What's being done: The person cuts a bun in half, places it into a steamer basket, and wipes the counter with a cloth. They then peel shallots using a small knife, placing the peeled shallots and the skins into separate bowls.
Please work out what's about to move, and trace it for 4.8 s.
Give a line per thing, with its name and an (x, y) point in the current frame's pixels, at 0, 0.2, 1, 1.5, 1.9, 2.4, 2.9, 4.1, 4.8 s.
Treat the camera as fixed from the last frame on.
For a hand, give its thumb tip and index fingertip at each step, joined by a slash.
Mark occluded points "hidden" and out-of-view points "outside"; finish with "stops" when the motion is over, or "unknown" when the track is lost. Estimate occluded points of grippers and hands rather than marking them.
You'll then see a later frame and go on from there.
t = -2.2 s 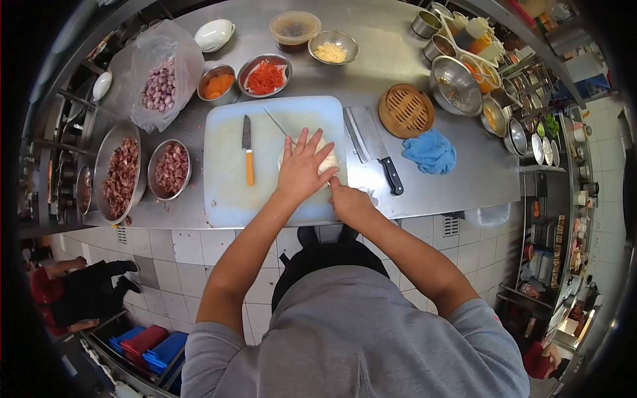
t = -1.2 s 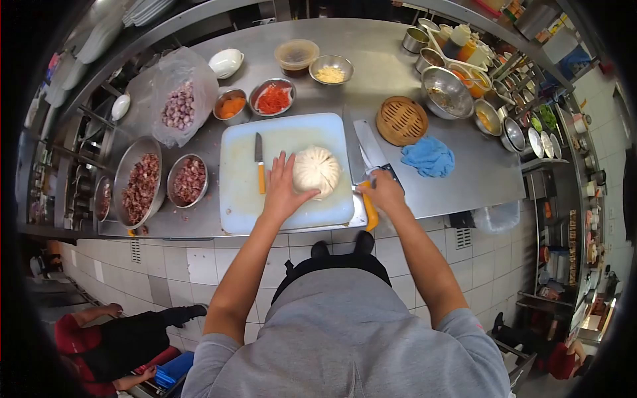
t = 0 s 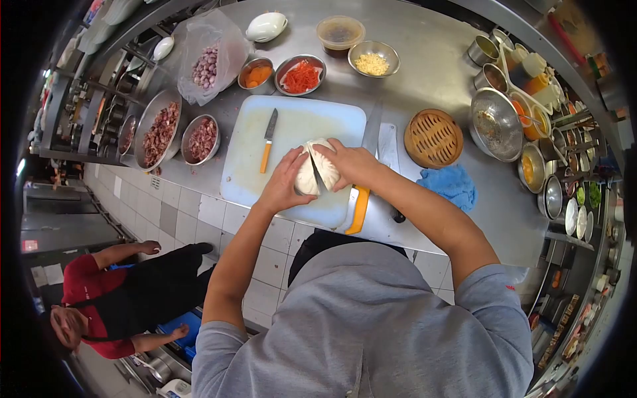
large white steamed bun: (317, 167) (318, 166) (378, 156) (450, 140) (452, 141) (442, 135) (445, 134) hidden hidden
crumpled clear plastic wrap: hidden hidden hidden hidden hidden hidden (464, 188) (477, 210) (439, 276)
left hand: (312, 197)/(307, 153) (313, 200)/(307, 153) (361, 188)/(363, 130) (433, 163)/(448, 118) (433, 160)/(447, 115) (421, 128)/(415, 109) (425, 122)/(420, 114) (465, 210)/(474, 187) (454, 267)/(462, 256)
right hand: (340, 190)/(317, 147) (342, 190)/(319, 146) (388, 187)/(396, 132) (449, 171)/(468, 129) (450, 166)/(472, 132) (446, 164)/(466, 142) (452, 162)/(463, 137) (513, 196)/(502, 185) (461, 262)/(447, 265)

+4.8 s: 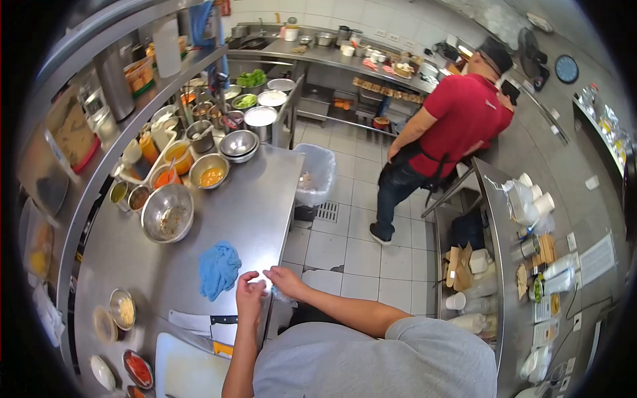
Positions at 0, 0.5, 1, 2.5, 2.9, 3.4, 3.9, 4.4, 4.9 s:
crumpled clear plastic wrap: (277, 293) (326, 276) (364, 239) (372, 244) (332, 202) (224, 124) (343, 202) (419, 263) (385, 228)
left hand: (263, 283)/(255, 274) (325, 268)/(321, 266) (362, 231)/(358, 229) (294, 218)/(291, 209) (297, 221)/(291, 212) (301, 212)/(296, 207) (293, 213)/(291, 204) (297, 216)/(295, 205) (295, 218)/(292, 207)
right hand: (264, 271)/(271, 281) (316, 255)/(310, 261) (349, 222)/(348, 231) (370, 248)/(367, 249) (334, 194)/(335, 195) (261, 130)/(258, 133) (344, 208)/(343, 208) (410, 268)/(417, 271) (380, 228)/(382, 228)

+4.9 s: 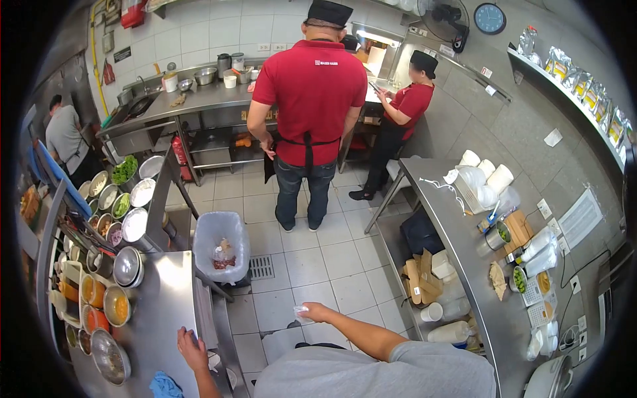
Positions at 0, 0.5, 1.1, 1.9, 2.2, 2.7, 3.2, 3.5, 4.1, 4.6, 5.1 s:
crumpled clear plastic wrap: (302, 314) (303, 316) (261, 282) (238, 252) (220, 249) stops
left hand: (200, 343)/(191, 334) (198, 342)/(190, 333) (184, 286)/(173, 276) (186, 276)/(171, 265) (175, 273)/(169, 266) (175, 274)/(169, 267) unknown
right hand: (297, 314)/(302, 309) (297, 315)/(297, 306) (254, 272)/(253, 271) (221, 237)/(225, 227) (253, 278)/(257, 279) (252, 267)/(254, 265) (266, 272)/(269, 270) (263, 273)/(265, 271) (259, 271)/(261, 269) (253, 273)/(255, 270) (263, 287)/(265, 283)

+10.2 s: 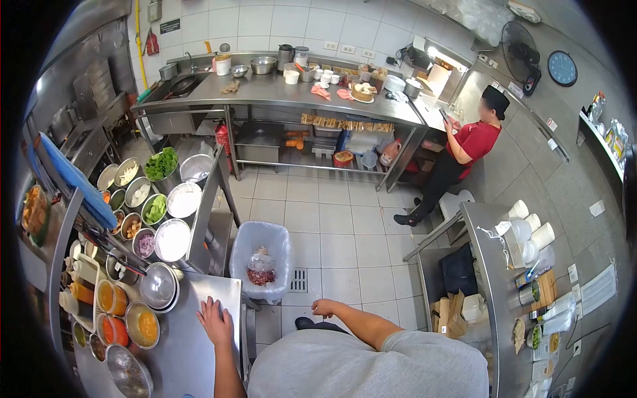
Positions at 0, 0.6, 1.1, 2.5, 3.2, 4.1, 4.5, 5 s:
left hand: (225, 313)/(218, 304) (225, 313)/(218, 304) (224, 314)/(217, 304) (248, 374)/(245, 365) outside outside unknown
right hand: (312, 315)/(312, 309) (315, 319)/(315, 315) (322, 331)/(322, 326) (307, 333)/(305, 328) (299, 392)/(299, 389) unknown

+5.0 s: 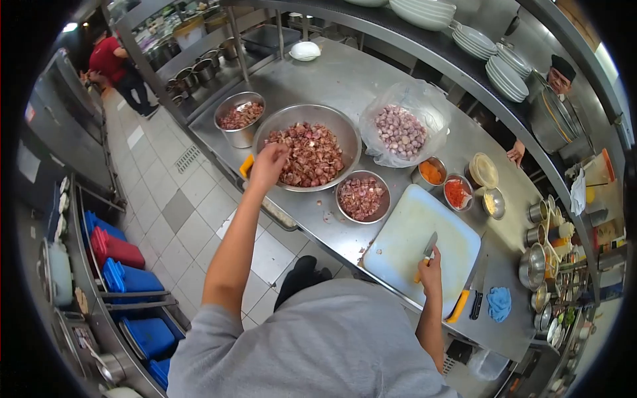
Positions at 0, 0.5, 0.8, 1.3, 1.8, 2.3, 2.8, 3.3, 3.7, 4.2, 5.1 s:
small knife with orange handle: (426, 257) (426, 265) (398, 253) (358, 185) (358, 191) (362, 213) (365, 225) (369, 222) (374, 215) (373, 216) (378, 208)
shallot: hidden (312, 127) (306, 125) (350, 161) (358, 171) (360, 194) (366, 197) (361, 201) (364, 202) (365, 200) (356, 203)
left hand: (284, 155)/(286, 150) (310, 131)/(314, 127) (307, 130)/(310, 124) (345, 158)/(353, 152) (354, 178)/(361, 174) (361, 189)/(363, 189) (363, 199)/(368, 195) (356, 199)/(357, 195) (354, 204)/(360, 201) (358, 197)/(363, 197) (356, 207)/(359, 199)
right hand: (421, 264)/(434, 247) (420, 262)/(421, 261) (394, 245)/(393, 239) (351, 181)/(362, 168) (357, 194)/(367, 178) (359, 204)/(366, 193) (353, 206)/(357, 204) (358, 205)/(359, 207) (367, 201)/(371, 200) (366, 207)/(370, 203) (372, 208)/(376, 200)

